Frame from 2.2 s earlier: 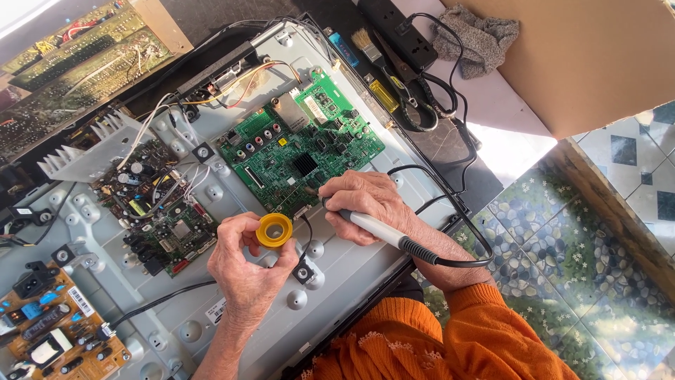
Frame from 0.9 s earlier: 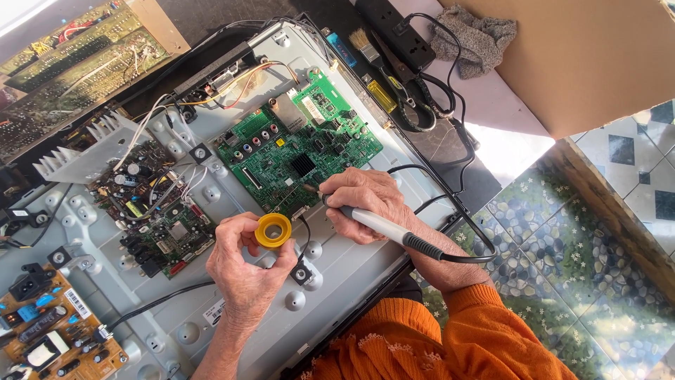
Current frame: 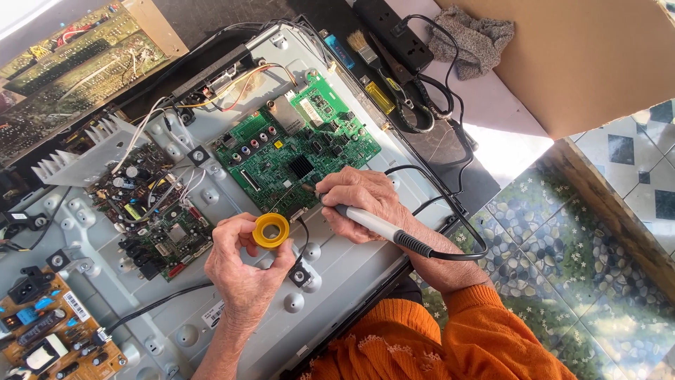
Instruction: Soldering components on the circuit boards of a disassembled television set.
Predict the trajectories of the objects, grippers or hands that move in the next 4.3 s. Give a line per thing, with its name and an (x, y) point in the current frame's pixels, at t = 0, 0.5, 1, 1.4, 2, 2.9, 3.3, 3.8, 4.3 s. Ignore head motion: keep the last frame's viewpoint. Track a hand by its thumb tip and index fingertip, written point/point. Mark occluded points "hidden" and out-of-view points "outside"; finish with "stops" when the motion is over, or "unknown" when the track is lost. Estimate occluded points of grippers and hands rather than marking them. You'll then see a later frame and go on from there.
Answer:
grey and white soldering iron: (367, 220) (366, 218) (394, 219) (392, 254) (381, 256) (382, 257) (382, 256) (392, 254) (388, 254)
left hand: (283, 239)/(256, 233) (287, 236)/(260, 230) (286, 237)/(262, 236) (289, 243)/(263, 233) (288, 246)/(263, 231) (291, 244)/(263, 231) stops
right hand: (326, 209)/(329, 201) (326, 209)/(329, 201) (346, 210)/(356, 198) (351, 247)/(362, 233) (342, 245)/(352, 234) (344, 244)/(354, 235) (345, 245)/(354, 236) (358, 242)/(366, 235) (352, 241)/(360, 234)

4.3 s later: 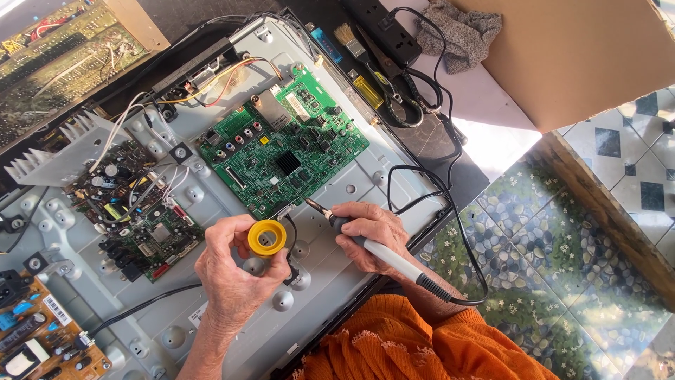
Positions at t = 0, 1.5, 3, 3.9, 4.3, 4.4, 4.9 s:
yellow solder wire spool: (267, 239) (279, 232) (280, 232) (280, 236) (283, 236) stops
left hand: (281, 246)/(251, 227) (290, 233)/(265, 226) (291, 235)/(267, 223) (296, 238)/(267, 226) (299, 237)/(269, 226) stops
right hand: (341, 238)/(349, 230) (334, 226)/(348, 216) (333, 227)/(345, 217) (341, 228)/(354, 220) stops

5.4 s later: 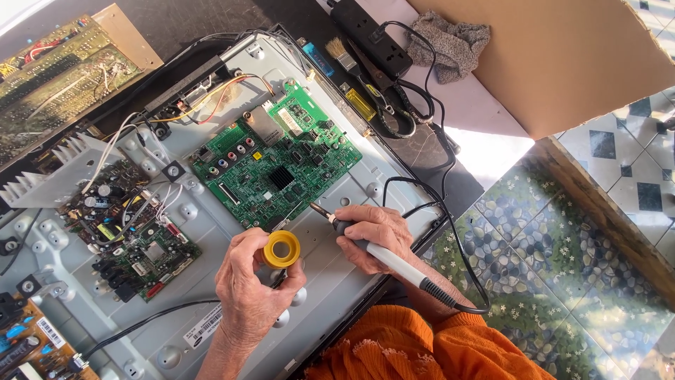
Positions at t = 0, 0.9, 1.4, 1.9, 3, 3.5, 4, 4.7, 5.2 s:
grey and white soldering iron: (382, 254) (395, 251) (390, 256) (384, 260) (383, 259) (385, 260) (383, 257) (391, 255) (389, 254)
yellow solder wire spool: (281, 250) (278, 232) (274, 221) (268, 223) (269, 224) (275, 227) (280, 226) (283, 226) (286, 225)
left hand: (296, 253)/(267, 242) (284, 242)/(276, 215) (275, 238)/(271, 206) (273, 239)/(267, 206) (275, 237)/(269, 209) (277, 236)/(275, 213) (280, 231)/(281, 210) (282, 233)/(285, 211) (283, 229)/(287, 211)
right hand: (340, 237)/(352, 231) (353, 235)/(367, 230) (349, 239)/(362, 233) (342, 244)/(356, 235) (343, 243)/(357, 235) (345, 242)/(358, 236) (343, 243)/(357, 235) (352, 238)/(365, 232) (351, 235)/(364, 230)

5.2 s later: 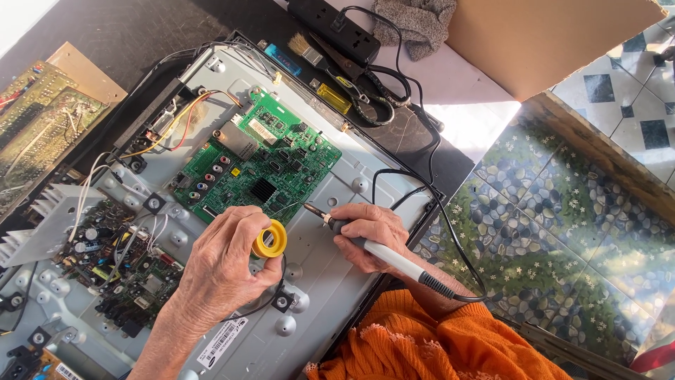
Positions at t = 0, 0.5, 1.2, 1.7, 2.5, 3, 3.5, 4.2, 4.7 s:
grey and white soldering iron: (378, 250) (376, 250) (379, 247) (375, 245) (373, 246) (371, 245) (365, 244) stops
right hand: (337, 238)/(348, 231) (336, 238)/(347, 231) (339, 235)/(351, 229) (334, 232)/(346, 225) (332, 231)/(343, 226) (331, 233)/(342, 227) (325, 233)/(335, 225) stops

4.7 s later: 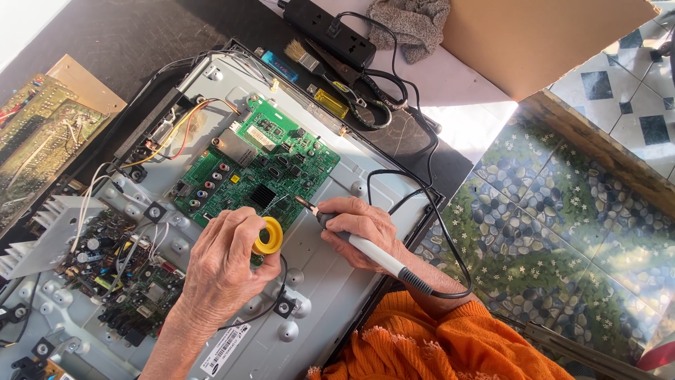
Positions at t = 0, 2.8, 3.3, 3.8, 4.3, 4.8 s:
grey and white soldering iron: (362, 245) (486, 79) (375, 99) (244, 105) (243, 118) (245, 111)
yellow solder wire spool: (266, 236) hidden hidden outside (183, 279) (209, 249)
right hand: (324, 234)/(334, 226) (445, 78)/(456, 71) (319, 114)/(336, 89) (202, 133)/(200, 109) (212, 154)/(205, 140) (215, 152)/(208, 139)

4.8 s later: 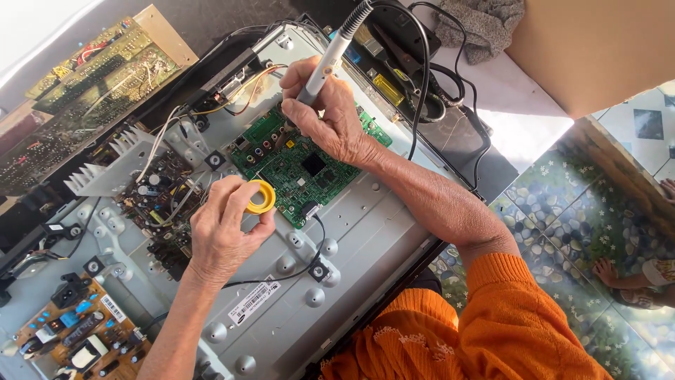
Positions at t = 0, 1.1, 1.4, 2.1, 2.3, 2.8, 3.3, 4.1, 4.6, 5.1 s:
grey and white soldering iron: (325, 66) (320, 67) (314, 74) (312, 73) (314, 72) (316, 72) (317, 70) (314, 70) (322, 60) (315, 65)
yellow solder wire spool: (258, 197) (253, 200) (255, 200) (255, 200) (254, 200) (253, 200) (254, 200) (253, 201) (249, 202) (244, 206)
left hand: (264, 197)/(255, 186) (266, 206)/(247, 191) (268, 206)/(249, 189) (267, 206)/(247, 190) (266, 206)/(246, 189) (264, 202)/(243, 195) (265, 203)/(244, 195) (264, 204)/(244, 195) (262, 206)/(238, 195) (255, 211)/(232, 201)
right hand: (291, 101)/(285, 88) (284, 105)/(282, 87) (282, 110)/(278, 94) (283, 106)/(279, 93) (282, 106)/(279, 94) (286, 109)/(287, 107) (286, 108)/(282, 99) (287, 109)/(284, 103) (291, 96)/(287, 88) (282, 105)/(280, 95)

